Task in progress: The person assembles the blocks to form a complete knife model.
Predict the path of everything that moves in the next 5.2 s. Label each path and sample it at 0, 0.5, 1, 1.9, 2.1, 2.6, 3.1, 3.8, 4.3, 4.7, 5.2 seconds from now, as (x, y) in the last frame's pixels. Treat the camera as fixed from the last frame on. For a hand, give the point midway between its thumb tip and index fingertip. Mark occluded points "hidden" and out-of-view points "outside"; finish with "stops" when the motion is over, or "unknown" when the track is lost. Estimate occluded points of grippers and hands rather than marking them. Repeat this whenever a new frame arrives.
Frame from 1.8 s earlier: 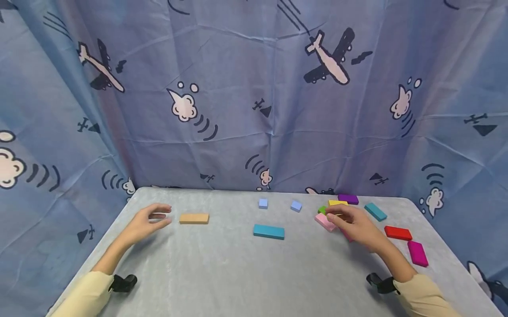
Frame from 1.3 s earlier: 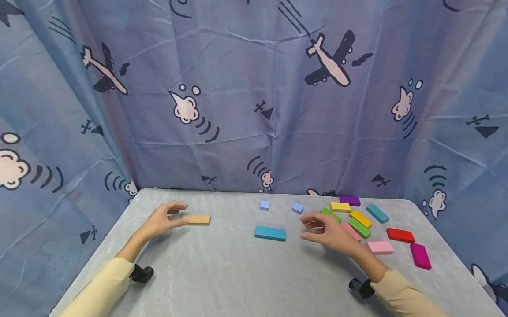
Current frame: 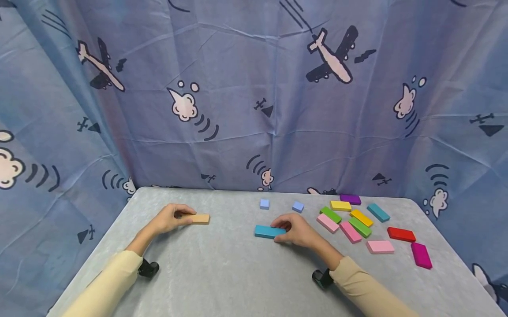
long blue block: (270, 232) (273, 228) (265, 223) (239, 219) (233, 219) (226, 219) stops
right hand: (281, 233) (284, 228) (276, 223) (251, 219) (244, 219) (236, 219) (233, 219) (243, 213) (274, 212) (303, 213) (333, 217)

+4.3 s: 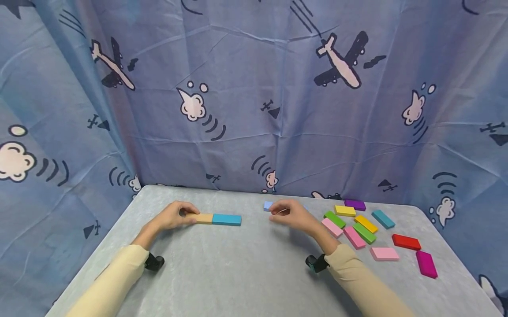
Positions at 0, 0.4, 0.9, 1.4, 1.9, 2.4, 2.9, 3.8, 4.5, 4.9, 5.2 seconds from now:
light pink block: (332, 227) (332, 227) (332, 227) (332, 227) (332, 227) (331, 227) (332, 227) (332, 227) (328, 219) (319, 217) (300, 217)
right hand: (278, 214) (307, 217) (337, 221) (343, 229) (340, 229) (335, 224) (336, 228) (336, 229) (332, 218) (320, 216) (306, 219)

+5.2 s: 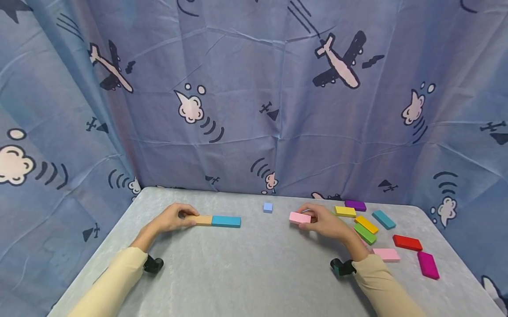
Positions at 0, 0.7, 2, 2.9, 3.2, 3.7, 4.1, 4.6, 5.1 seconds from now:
light pink block: (300, 218) (263, 222) (250, 223) stops
right hand: (306, 220) (271, 223) (262, 222) (321, 213) (336, 214) (337, 218) (338, 218) (340, 216) (331, 222)

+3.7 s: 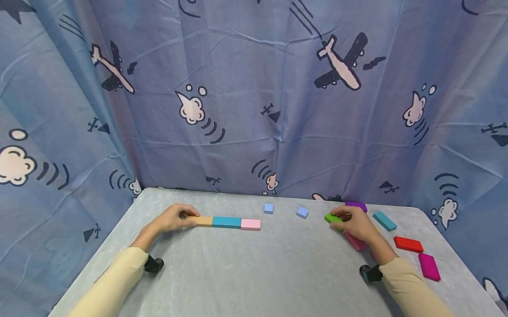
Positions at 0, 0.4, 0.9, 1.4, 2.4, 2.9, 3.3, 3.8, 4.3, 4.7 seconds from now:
green block: (336, 221) (335, 221) (337, 219) (328, 225) (294, 225) (278, 226) (271, 226) stops
right hand: (338, 219) (339, 219) (341, 217) (332, 223) (298, 223) (282, 226) (275, 226) (274, 225) (274, 226) (292, 221)

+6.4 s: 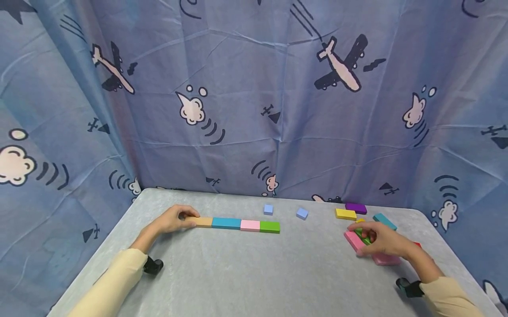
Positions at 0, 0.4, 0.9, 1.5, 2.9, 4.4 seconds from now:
bright pink block: (356, 242) (355, 241) (355, 240) (348, 233) (320, 228) (290, 228)
right hand: (360, 240) (360, 242) (360, 240) (354, 232) (321, 226) (295, 229)

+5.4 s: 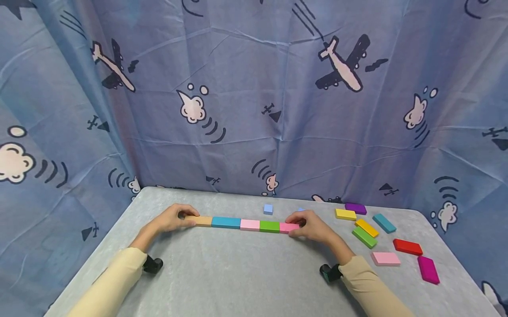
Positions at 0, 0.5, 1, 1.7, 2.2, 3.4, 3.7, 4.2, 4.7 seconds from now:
light pink block: (387, 259) (387, 259) (387, 259) (387, 259) (386, 259) (365, 250) (352, 245) (322, 236) (287, 232)
right hand: (294, 228) (310, 225) (341, 228) (378, 243) (386, 252) (368, 248) (355, 243) (325, 235) (292, 232)

